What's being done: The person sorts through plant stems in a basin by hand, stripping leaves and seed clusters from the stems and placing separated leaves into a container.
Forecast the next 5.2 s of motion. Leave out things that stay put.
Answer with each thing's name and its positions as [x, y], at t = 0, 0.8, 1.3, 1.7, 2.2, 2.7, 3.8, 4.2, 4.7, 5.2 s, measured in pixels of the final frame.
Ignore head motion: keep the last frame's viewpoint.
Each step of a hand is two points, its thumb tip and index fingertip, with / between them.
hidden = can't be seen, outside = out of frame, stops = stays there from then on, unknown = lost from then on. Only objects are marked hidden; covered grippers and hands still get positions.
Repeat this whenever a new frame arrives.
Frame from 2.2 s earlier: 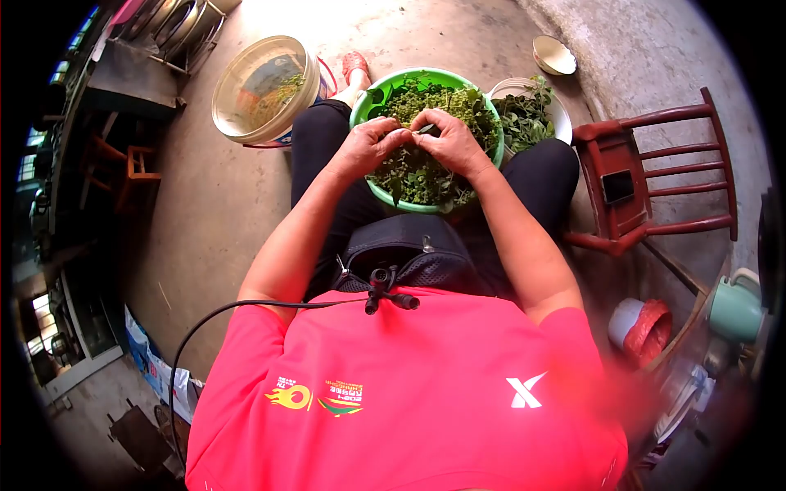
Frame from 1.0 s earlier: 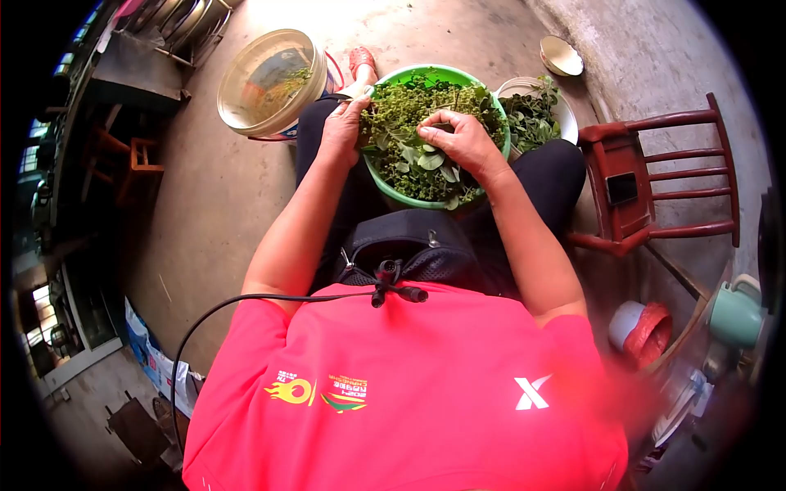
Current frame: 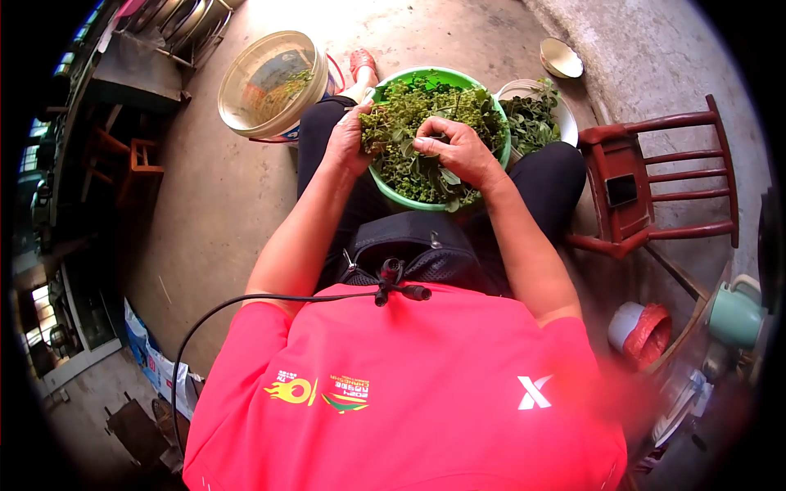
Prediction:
green seed cluster sprig: [387, 123] [300, 73] hidden hidden hidden hidden hidden hidden hidden hidden
bunch of dark green leaves: [447, 167] [463, 152] [474, 159] [451, 180] [467, 178] [466, 172] [464, 149] [459, 153] stops
branching green seed cluster sprig: hidden hidden hidden hidden [463, 106] [436, 112] [407, 116] [412, 130] [423, 131] [414, 125]
left hand: [369, 102]/[379, 106] [282, 73]/[273, 74] [427, 152]/[420, 148] [436, 159]/[430, 155] [462, 116]/[455, 100] [418, 117]/[417, 117] [370, 113]/[375, 116] [394, 113]/[392, 115] [404, 121]/[403, 124] [378, 98]/[379, 105]
right hand: [417, 143]/[422, 144] [478, 120]/[473, 122] [481, 136]/[475, 130] [447, 138]/[443, 144] [470, 143]/[469, 147] [475, 137]/[468, 138] [469, 116]/[466, 115] [465, 124]/[459, 118] [456, 125]/[451, 101] [459, 129]/[458, 106]

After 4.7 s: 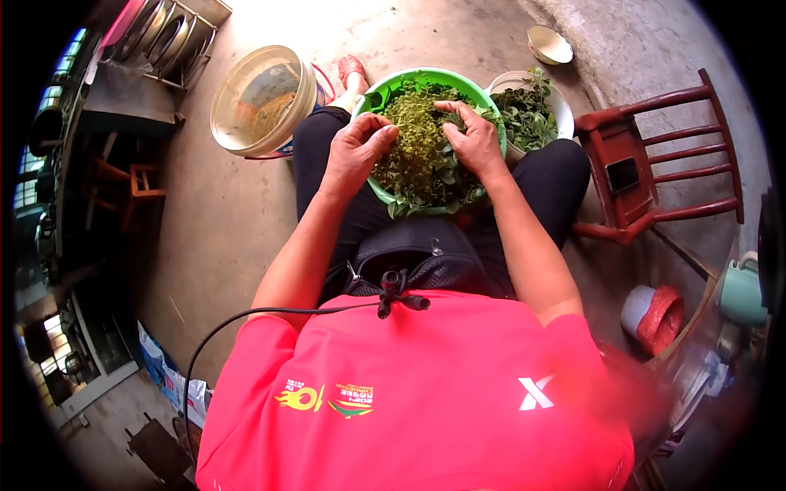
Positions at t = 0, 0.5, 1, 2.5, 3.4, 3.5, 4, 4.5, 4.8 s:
bunch of dark green leaves: [453, 157] [450, 158] [418, 200] [435, 177] [475, 143] [476, 142] [454, 130] [467, 116] [458, 139]
branching green seed cluster sprig: [414, 137] [405, 132] [396, 109] [405, 108] [413, 156] [418, 165] [432, 175] [437, 178] [445, 180]
left hand: [393, 129]/[393, 132] [365, 108]/[367, 115] [387, 111]/[382, 119] [373, 108]/[377, 115] [398, 161]/[390, 160] [401, 170]/[394, 167] [417, 189]/[412, 183] [421, 190]/[415, 183] [427, 200]/[421, 194]
right hand: [448, 127]/[440, 103] [451, 130]/[449, 106] [409, 172]/[408, 157] [431, 147]/[437, 146] [467, 101]/[463, 103] [464, 103]/[462, 104] [421, 111]/[421, 96] [449, 83]/[449, 86] [436, 124]/[425, 118]

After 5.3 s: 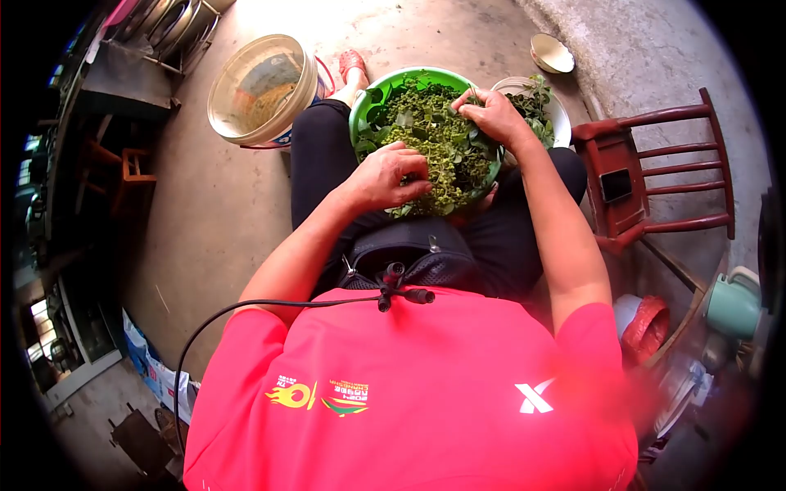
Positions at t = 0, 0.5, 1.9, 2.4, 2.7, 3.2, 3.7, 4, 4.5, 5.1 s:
bunch of dark green leaves: [479, 134] [475, 145] [547, 82] [528, 111] [528, 111] [528, 111] hidden hidden hidden hidden
branching green seed cluster sprig: [440, 178] [444, 176] [378, 101] [365, 90] [287, 72] [274, 105] [274, 105] hidden hidden hidden
dense green seed cluster sprig: hidden hidden hidden hidden hidden [395, 143] [407, 120] [403, 107] [405, 109] [410, 109]
left hand: [426, 187]/[418, 179] [430, 188]/[423, 181] [347, 103]/[353, 111] [334, 99]/[342, 108] [270, 81]/[277, 85] [386, 150]/[374, 143] [390, 131]/[387, 136] [390, 124]/[387, 128] [400, 125]/[397, 129] [407, 127]/[407, 128]
right hand: [465, 110]/[458, 109] [460, 109]/[458, 109] [534, 79]/[541, 79] [503, 97]/[508, 87] [496, 108]/[492, 105] [478, 121]/[471, 119] [481, 122]/[474, 119] [463, 131]/[457, 129] [426, 145]/[429, 146] [420, 145]/[426, 141]

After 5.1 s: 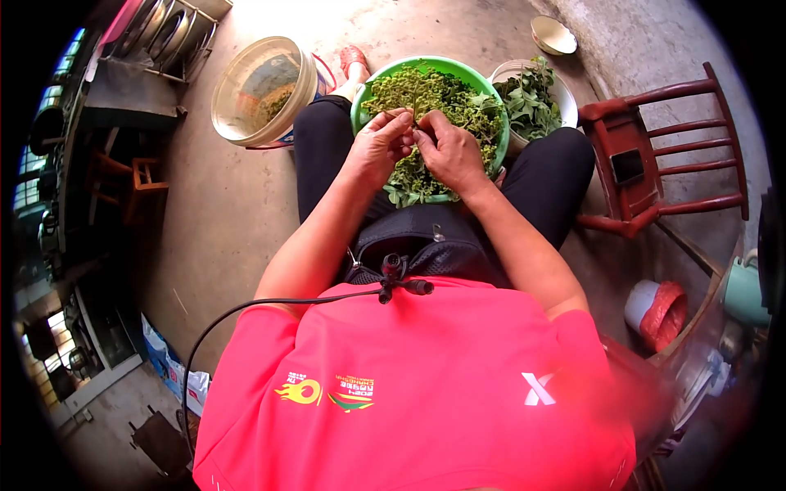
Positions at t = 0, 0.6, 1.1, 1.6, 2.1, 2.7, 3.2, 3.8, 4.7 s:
dense green seed cluster sprig: [405, 98] [410, 113] [387, 109] [397, 109] [390, 111] [390, 112] [402, 125] [390, 110] [387, 110]
left hand: [404, 116]/[405, 117] [401, 126]/[406, 130] [404, 120]/[403, 120] [415, 120]/[418, 132] [408, 118]/[410, 116] [408, 114]/[405, 104] [423, 131]/[415, 119] [402, 116]/[401, 108] [402, 120]/[398, 111]
right hand: [419, 133]/[425, 128] [417, 146]/[417, 142] [415, 134]/[417, 131] [418, 134]/[420, 134] [414, 137]/[411, 132] [415, 138]/[412, 138] [415, 136]/[409, 142] [412, 137]/[411, 135] [408, 142]/[414, 143]

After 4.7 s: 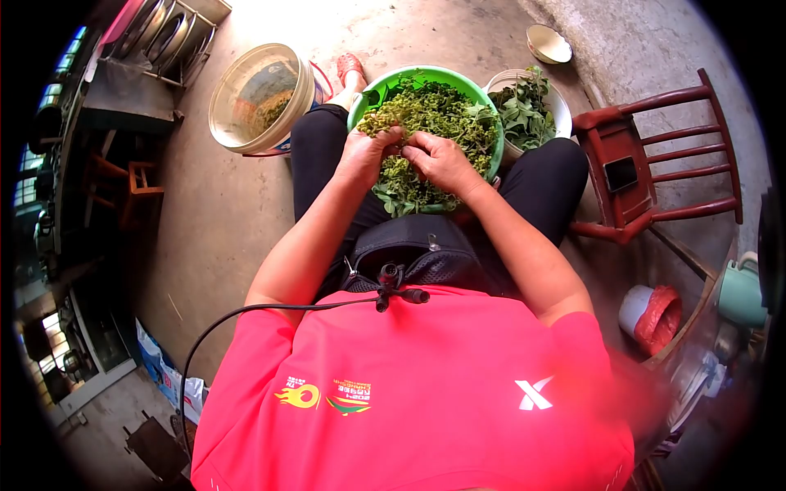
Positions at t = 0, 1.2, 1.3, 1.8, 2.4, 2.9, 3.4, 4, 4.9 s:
dense green seed cluster sprig: [384, 120] [364, 102] [327, 89] [299, 101] [272, 115] [272, 115] hidden hidden hidden
left hand: [399, 130]/[395, 121] [383, 107]/[378, 99] [345, 93]/[338, 87] [291, 114]/[281, 106] [324, 120]/[321, 115] [428, 142]/[427, 128] [449, 148]/[446, 146] [309, 299]/[304, 295] outside
right hand: [405, 152]/[410, 154] [442, 116]/[446, 122] [470, 102]/[471, 104] [534, 97]/[535, 87] [483, 129]/[479, 124] [472, 131]/[472, 127] [459, 145]/[460, 139] [466, 135]/[469, 130] [466, 140]/[469, 134]

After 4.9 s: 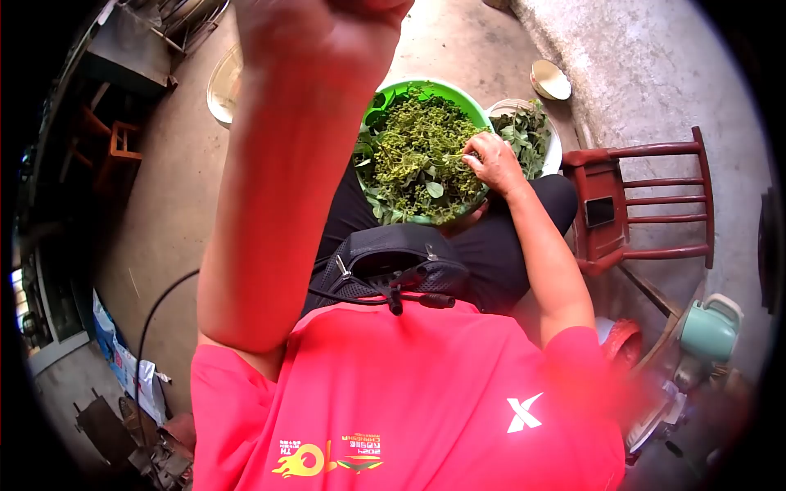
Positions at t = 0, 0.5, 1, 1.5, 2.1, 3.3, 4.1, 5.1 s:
small leafy seed sprig: hidden hidden [438, 115] [443, 135] [437, 147] [427, 142] [314, 66] hidden
left hand: outside [420, 121]/[418, 117] [433, 132]/[426, 101] [439, 149]/[439, 134] [435, 144]/[438, 134] [416, 107]/[438, 120] [309, 58]/[302, 57] [389, 135]/[394, 130]
right hand: [466, 159]/[469, 153] [472, 150]/[477, 145] [463, 118]/[460, 119] [467, 138]/[464, 136] [466, 135]/[463, 137] [440, 121]/[441, 126] [549, 114]/[559, 110] [444, 130]/[443, 124]

